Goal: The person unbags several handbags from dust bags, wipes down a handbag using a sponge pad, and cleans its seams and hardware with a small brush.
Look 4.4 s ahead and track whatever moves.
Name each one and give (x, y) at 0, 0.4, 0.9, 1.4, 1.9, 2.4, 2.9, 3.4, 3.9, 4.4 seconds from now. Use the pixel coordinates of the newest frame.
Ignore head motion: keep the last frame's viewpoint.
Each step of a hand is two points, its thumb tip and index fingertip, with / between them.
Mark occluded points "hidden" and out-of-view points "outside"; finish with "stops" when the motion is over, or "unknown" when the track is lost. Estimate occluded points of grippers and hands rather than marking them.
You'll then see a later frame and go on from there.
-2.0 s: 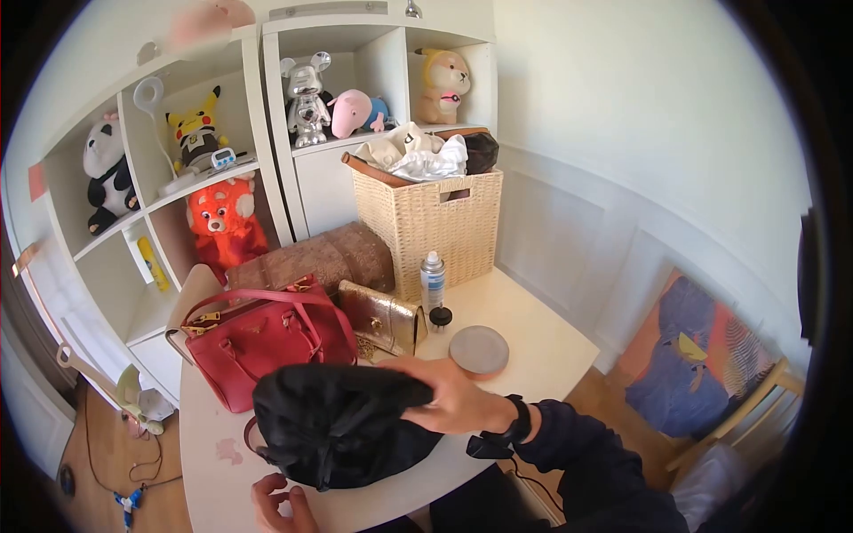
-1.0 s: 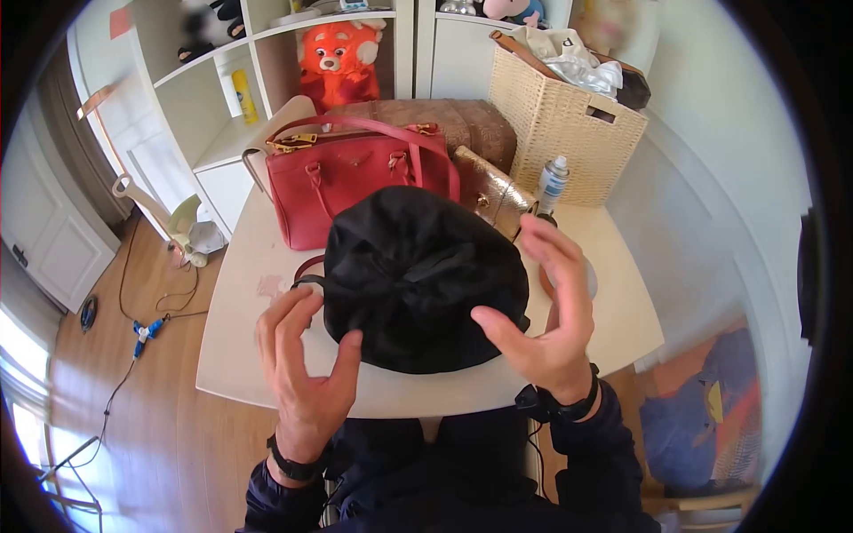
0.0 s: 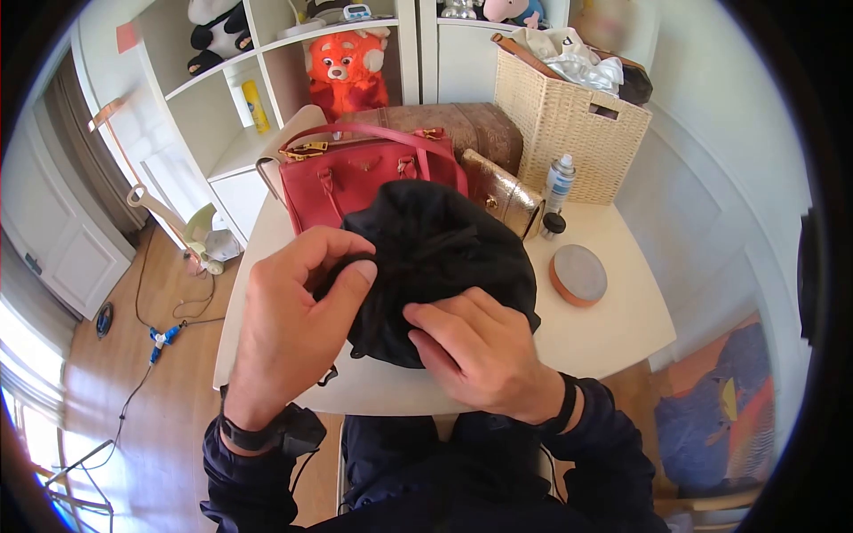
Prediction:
black drawstring dust bag: (433, 266) (438, 246) (423, 270) (443, 265) (462, 242) (482, 261) (425, 260) (425, 255) (423, 259) (423, 269)
left hand: (356, 263)/(360, 248) (349, 201)/(380, 198) (314, 195)/(344, 181) (291, 211)/(330, 200) (398, 222)/(420, 153) (451, 230)/(462, 194) (377, 171)/(412, 194) (331, 216)/(375, 219) (328, 236)/(373, 227) (322, 253)/(371, 245)
right hand: (424, 334)/(414, 316) (416, 300)/(399, 278) (477, 330)/(458, 346) (722, 209)/(703, 244) unknown

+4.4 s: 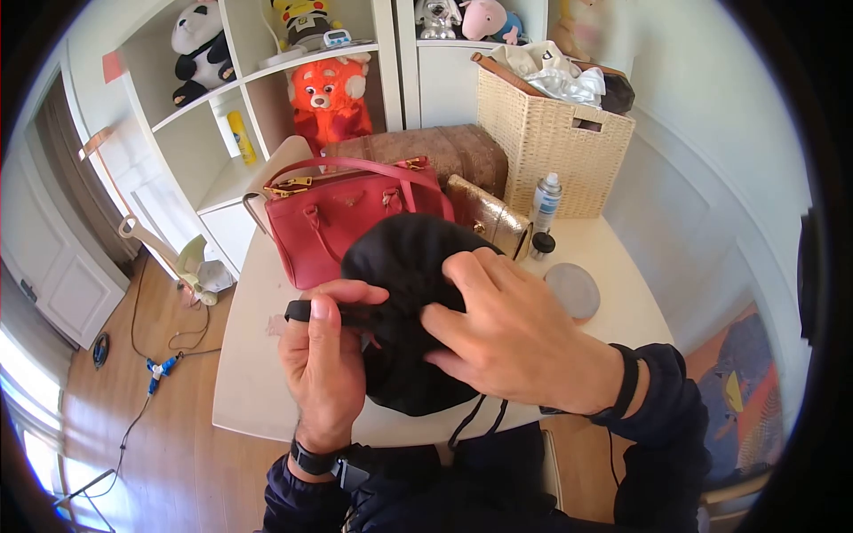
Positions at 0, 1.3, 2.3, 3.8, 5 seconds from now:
black drawstring dust bag: (411, 309) (426, 329) (442, 372) (425, 390) (192, 381)
small red flap handbag with top handle: hidden hidden (409, 305) (445, 311) (461, 230)
left hand: (309, 299)/(358, 288) (356, 388)/(317, 348) (341, 336)/(342, 255) (322, 349)/(338, 317) (104, 363)/(107, 355)
right hand: (445, 348)/(449, 327) (514, 364)/(544, 337) (481, 330)/(472, 296) (512, 322)/(518, 269) (535, 225)/(546, 175)

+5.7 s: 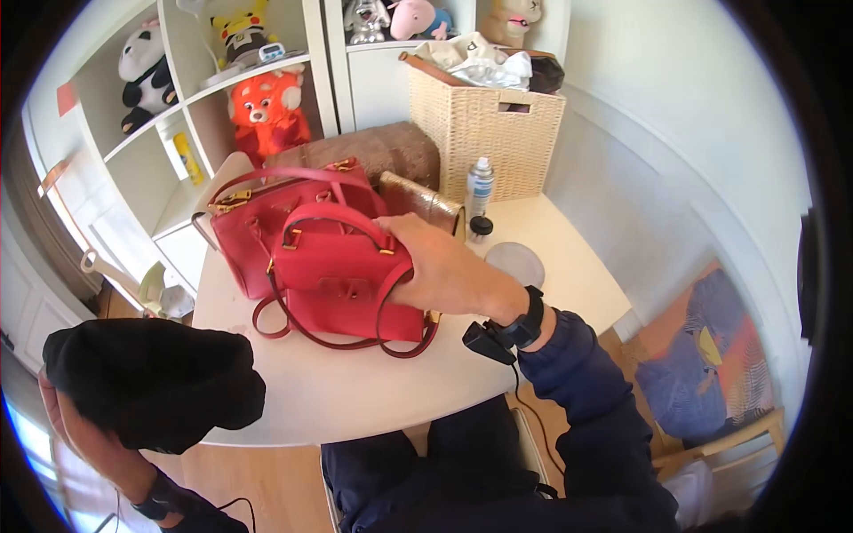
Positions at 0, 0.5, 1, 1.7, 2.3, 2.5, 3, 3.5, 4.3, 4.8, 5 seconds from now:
black drawstring dust bag: (153, 380) (180, 396) (196, 452) (433, 418) (431, 447) (410, 452) (382, 447) (429, 440) outside (453, 61) (445, 66)
small red flap handbag with top handle: (340, 277) (346, 294) stops
left hand: (60, 372)/(59, 356) (80, 376)/(77, 361) (55, 410)/(54, 399) (457, 466)/(463, 431) (426, 459)/(395, 396) (369, 424)/(399, 407) (368, 440)/(363, 428) (427, 463)/(404, 416) (331, 391)/(313, 373) (331, 394)/(321, 383) (326, 396)/(315, 387)
right hand: (387, 292)/(379, 224) (417, 325)/(420, 222) (441, 403)/(431, 301) (428, 465)/(418, 420) (431, 465)/(422, 414) (421, 478)/(397, 432) (411, 506)/(408, 408) (432, 447)/(426, 401) (499, 2)/outside (475, 72)/(484, 66) (502, 123)/(499, 121)

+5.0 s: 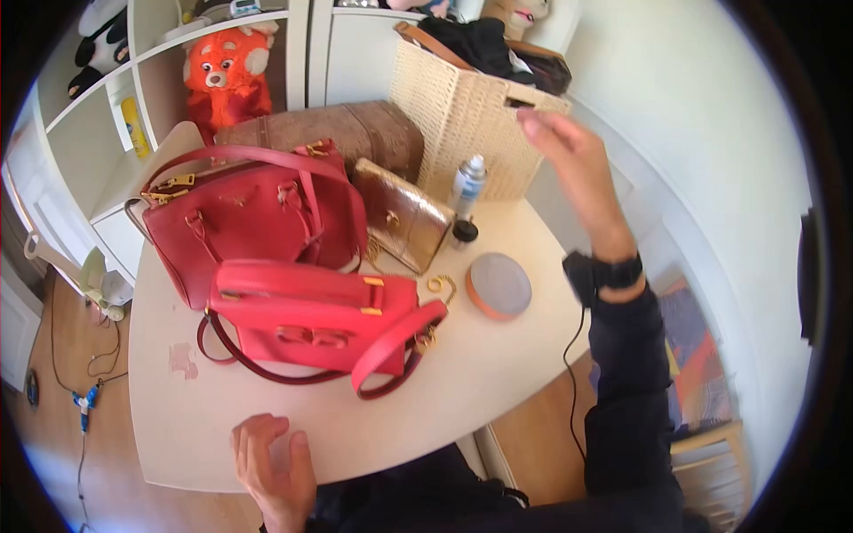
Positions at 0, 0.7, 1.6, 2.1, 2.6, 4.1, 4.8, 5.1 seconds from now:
left hand: (296, 442)/(283, 433) (289, 428)/(282, 424) (282, 428)/(275, 420) (326, 521)/(319, 519) unknown
right hand: (528, 127)/(518, 122) (476, 369)/(473, 358) (503, 355)/(495, 345) (571, 386)/(543, 388) (525, 412)/(517, 430) (498, 522)/(497, 526) (517, 524)/(515, 527) (511, 519)/(514, 526)

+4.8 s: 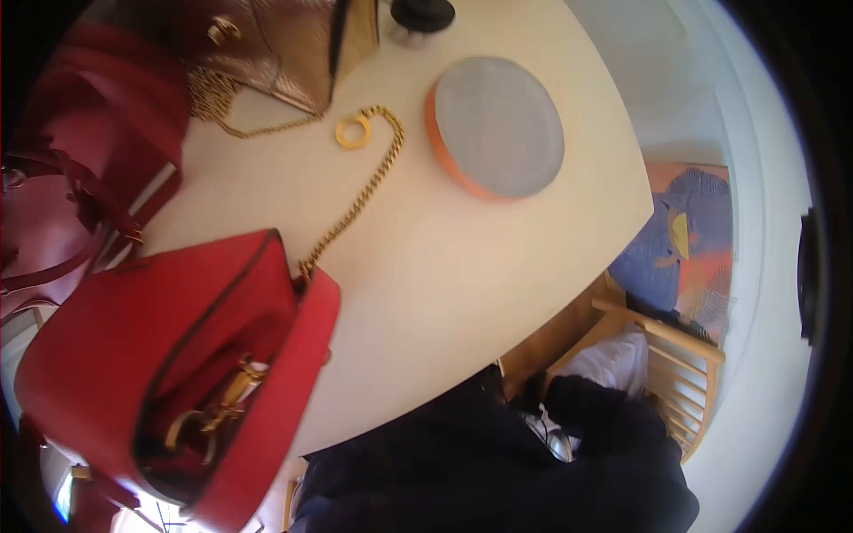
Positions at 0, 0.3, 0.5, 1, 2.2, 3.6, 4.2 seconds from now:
right hand: (500, 404)/(499, 404) (495, 397)/(498, 402) (497, 408)/(498, 416) (492, 401)/(497, 411) (486, 397)/(476, 405) (504, 397)/(498, 390) (484, 387)/(500, 391)

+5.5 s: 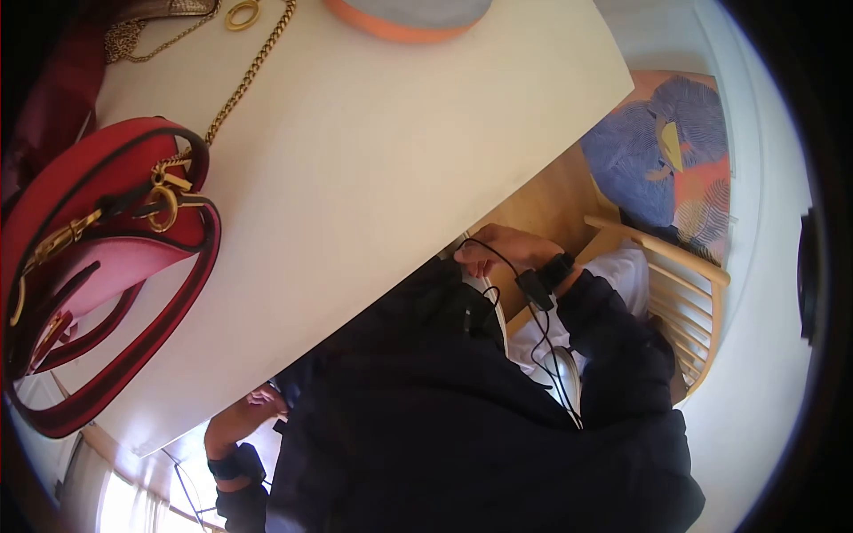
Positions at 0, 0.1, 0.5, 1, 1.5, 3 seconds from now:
left hand: (280, 405)/(280, 407) (269, 392)/(271, 396) (261, 382)/(257, 382) unknown
right hand: (457, 255)/(468, 273) (456, 249)/(468, 268) (468, 242)/(469, 252) (457, 249)/(449, 231) (447, 244)/(444, 234) (422, 212)/(409, 188)

